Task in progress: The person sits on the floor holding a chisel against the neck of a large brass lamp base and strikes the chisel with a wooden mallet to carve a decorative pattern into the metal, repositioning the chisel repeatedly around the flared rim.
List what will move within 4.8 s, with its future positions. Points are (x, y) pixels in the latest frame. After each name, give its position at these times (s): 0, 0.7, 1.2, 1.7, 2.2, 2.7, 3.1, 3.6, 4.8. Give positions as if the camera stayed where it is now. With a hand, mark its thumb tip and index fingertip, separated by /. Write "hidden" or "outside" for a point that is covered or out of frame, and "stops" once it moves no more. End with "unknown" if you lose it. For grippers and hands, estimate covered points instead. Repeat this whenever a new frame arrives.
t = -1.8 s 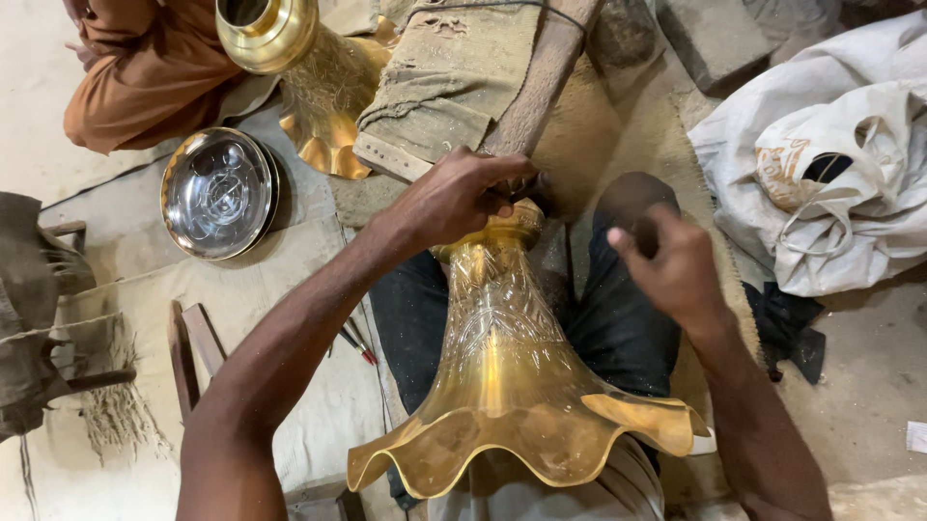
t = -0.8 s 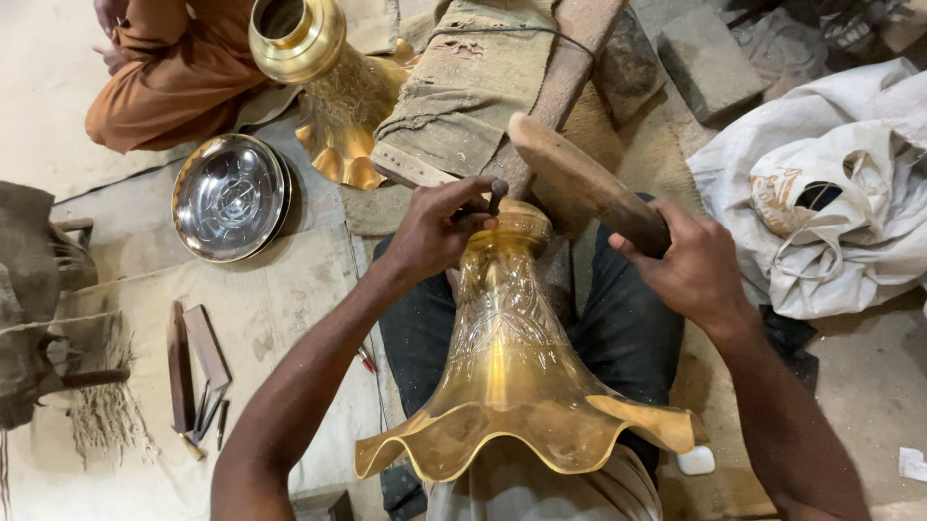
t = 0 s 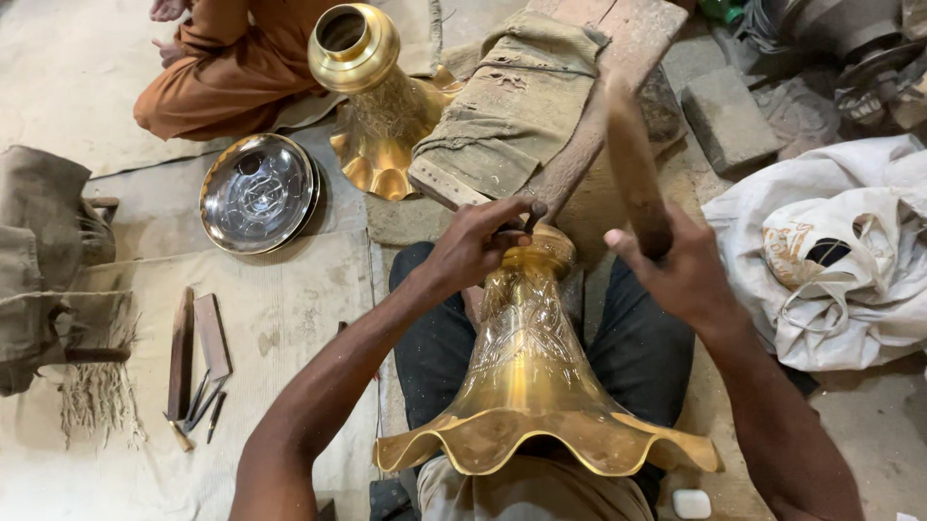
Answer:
wooden mallet stick: (636, 168) (620, 199) (643, 270) (637, 268) (633, 266) (637, 267) (637, 267) (652, 265) (536, 193)
small dark metal chisel: (533, 219) (535, 220) (470, 190) (450, 229) (445, 235) (457, 233) (453, 238) (430, 195) (509, 220)
left hand: (525, 234)/(538, 215) (530, 236)/(544, 208) (488, 209)/(480, 181) (460, 246)/(457, 220) (455, 252)/(452, 225) (470, 251)/(465, 224) (467, 255)/(462, 230) (445, 216)/(438, 191) (499, 226)/(514, 206)
right hand: (611, 242)/(633, 211) (623, 261)/(646, 248) (618, 289)/(623, 287) (610, 292)/(616, 287) (607, 290)/(615, 284) (609, 291)/(619, 284) (608, 292)/(617, 284) (626, 288)/(632, 279) (624, 205)/(615, 174)

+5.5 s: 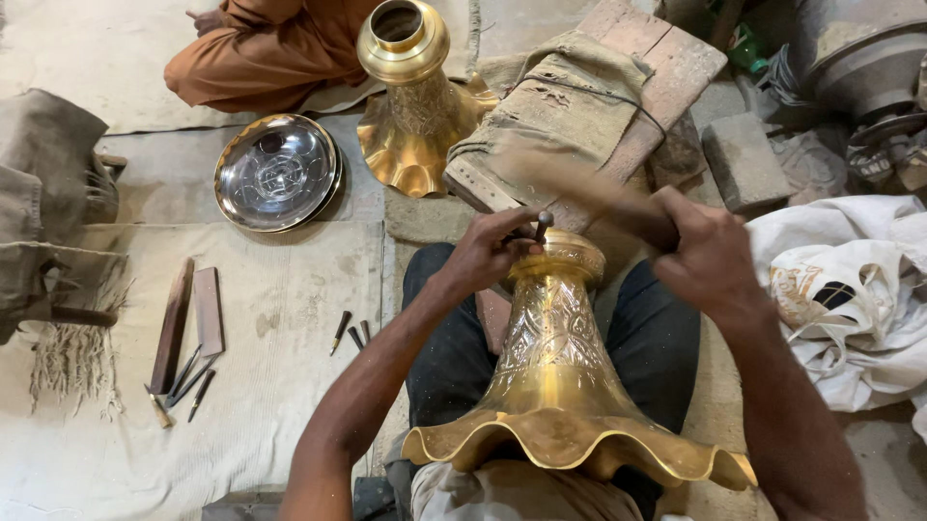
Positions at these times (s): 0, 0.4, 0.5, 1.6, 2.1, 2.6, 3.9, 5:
wooden mallet stick: (591, 195) (589, 203) (607, 182) (643, 189) (601, 211) (594, 200) (581, 212) (671, 199)
small dark metal chisel: (542, 229) (541, 229) (541, 230) (550, 230) (552, 230) (523, 230) (546, 233) (570, 231)
left hand: (543, 240)/(553, 219) (537, 240)/(551, 219) (539, 242)/(549, 223) (541, 245)/(555, 225) (543, 232)/(559, 215) (511, 245)/(527, 220) (540, 242)/(551, 223) (563, 246)/(576, 227)
right hand: (646, 241)/(652, 218) (659, 253)/(659, 218) (660, 258)/(661, 219) (657, 265)/(656, 237) (678, 251)/(681, 236) (645, 221)/(656, 205) (656, 242)/(662, 223) (654, 244)/(667, 246)

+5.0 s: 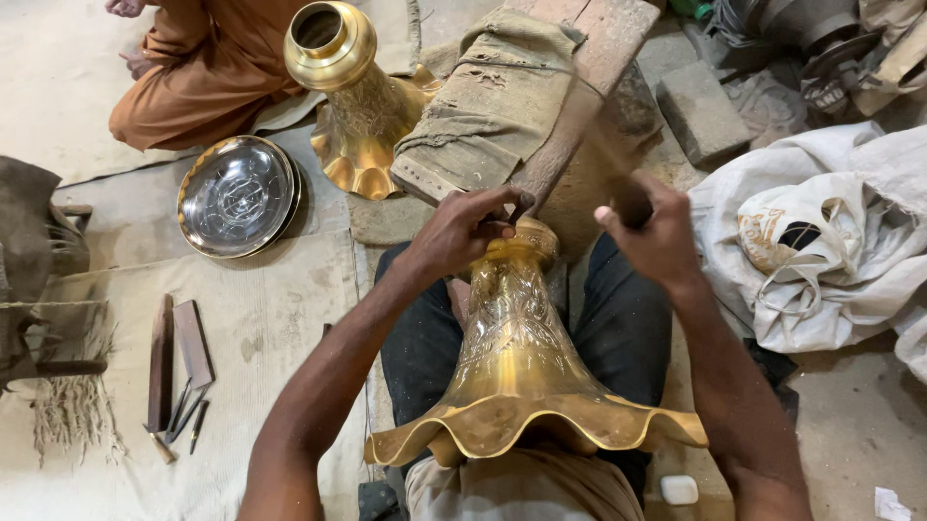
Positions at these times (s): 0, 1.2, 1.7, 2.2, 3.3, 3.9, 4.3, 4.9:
wooden mallet stick: (614, 162) (632, 163) (648, 171) (642, 167) (603, 191) (616, 206) (622, 216) (598, 212)
left hand: (515, 227)/(524, 205) (516, 226)/(530, 207) (514, 229)/(534, 205) (508, 221)/(535, 204) (517, 212)/(550, 194) (514, 217)/(534, 193) (516, 221)/(528, 187) (502, 222)/(512, 209)
right hand: (605, 210)/(617, 210) (606, 224)/(623, 216) (604, 228)/(621, 225) (600, 235)/(617, 220) (609, 236)/(630, 221) (608, 265)/(632, 257) (603, 288)/(627, 257) (619, 295)/(650, 234)

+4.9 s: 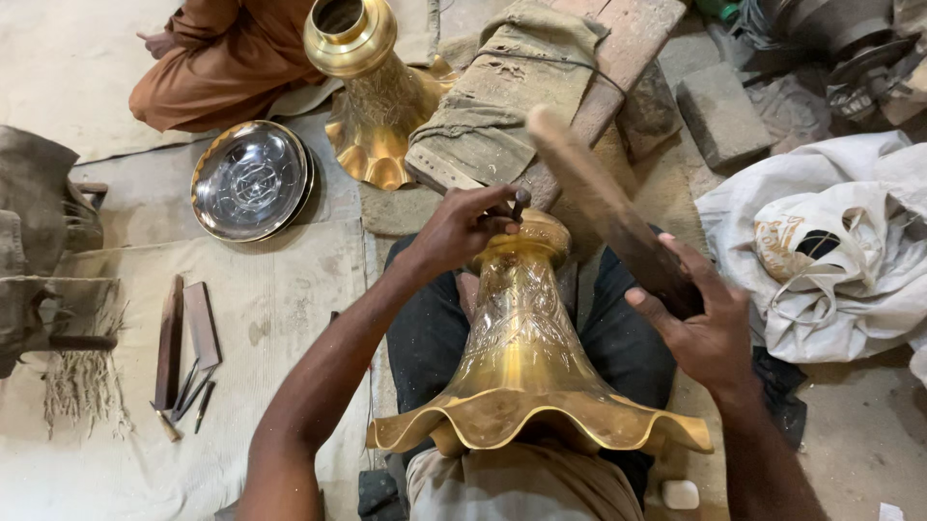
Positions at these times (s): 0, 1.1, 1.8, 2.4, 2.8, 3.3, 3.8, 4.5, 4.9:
wooden mallet stick: (614, 211) (686, 205) (662, 241) (670, 231) (631, 287) (676, 255) (658, 248) (660, 219) (612, 201)
small dark metal chisel: (519, 205) (405, 245) (428, 361) (376, 355) (343, 347) (392, 305) (511, 215) (519, 214) (528, 223)
left hand: (515, 218)/(526, 205) (432, 248)/(423, 228) (441, 363)/(431, 344) (378, 363)/(371, 336) (350, 361)/(344, 329) (408, 327)/(410, 299) (510, 236)/(517, 202) (516, 231)/(530, 201) (517, 239)/(534, 209)
right hand: (631, 296)/(666, 236) (666, 304)/(693, 268) (674, 333)/(674, 314) (669, 320)/(668, 292) (617, 381)/(620, 353) (655, 335)/(667, 313) (639, 322)/(660, 312) (650, 275)/(685, 260) (629, 253)/(656, 235)

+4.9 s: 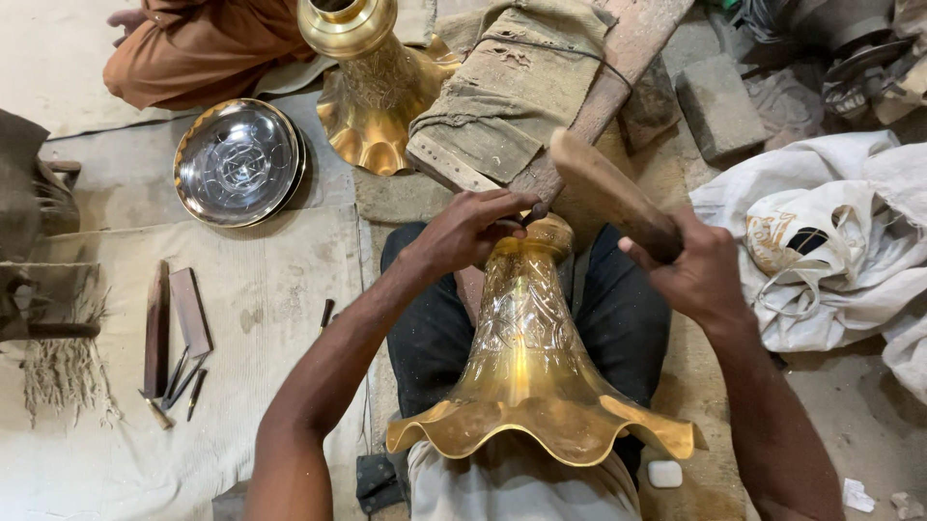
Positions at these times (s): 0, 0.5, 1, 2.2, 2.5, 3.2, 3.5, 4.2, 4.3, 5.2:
wooden mallet stick: (616, 195) (605, 181) (557, 204) (573, 212) (588, 204) (624, 185) (639, 187) (620, 194) (599, 194) (645, 150)
small dark metal chisel: (533, 216) (530, 214) (525, 220) (528, 220) (538, 217) (542, 211) (540, 212) (506, 203) (505, 208) (517, 209)
left hand: (522, 232)/(540, 202) (521, 228)/(538, 208) (519, 226)/(539, 207) (522, 223)/(548, 207) (526, 228)/(555, 203) (529, 222)/(551, 203) (527, 222)/(552, 200) (502, 211)/(516, 193) (501, 215)/(513, 198) (523, 221)/(534, 202)
right hand: (631, 247)/(658, 230) (623, 220)/(638, 208) (620, 226)/(629, 208) (618, 230)/(632, 230) (621, 236)/(633, 233) (646, 236)/(655, 220) (634, 233)/(652, 223) (645, 237)/(654, 225) (647, 223)/(655, 214) (639, 242)/(668, 193)

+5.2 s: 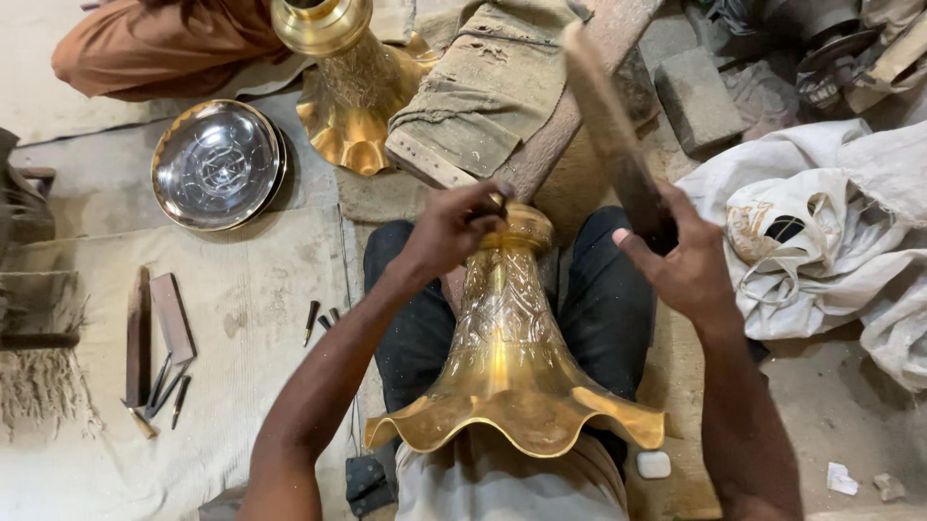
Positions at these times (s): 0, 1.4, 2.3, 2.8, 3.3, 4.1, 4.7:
wooden mallet stick: (618, 142) (562, 199) (584, 204) (588, 187) (607, 198) (580, 216) (608, 209)
small dark metal chisel: (495, 204) (510, 200) (528, 203) stops
left hand: (502, 216)/(512, 197) (501, 216)/(516, 197) (518, 220)/(537, 195) (524, 222)/(535, 188) (520, 222)/(535, 195) (520, 218)/(543, 195) (520, 213)/(545, 195)
right hand: (615, 233)/(643, 184) (586, 272)/(613, 217) (599, 281)/(631, 234) (606, 266)/(631, 218) (609, 269)/(634, 223) (598, 290)/(623, 243) (604, 291)/(640, 242)

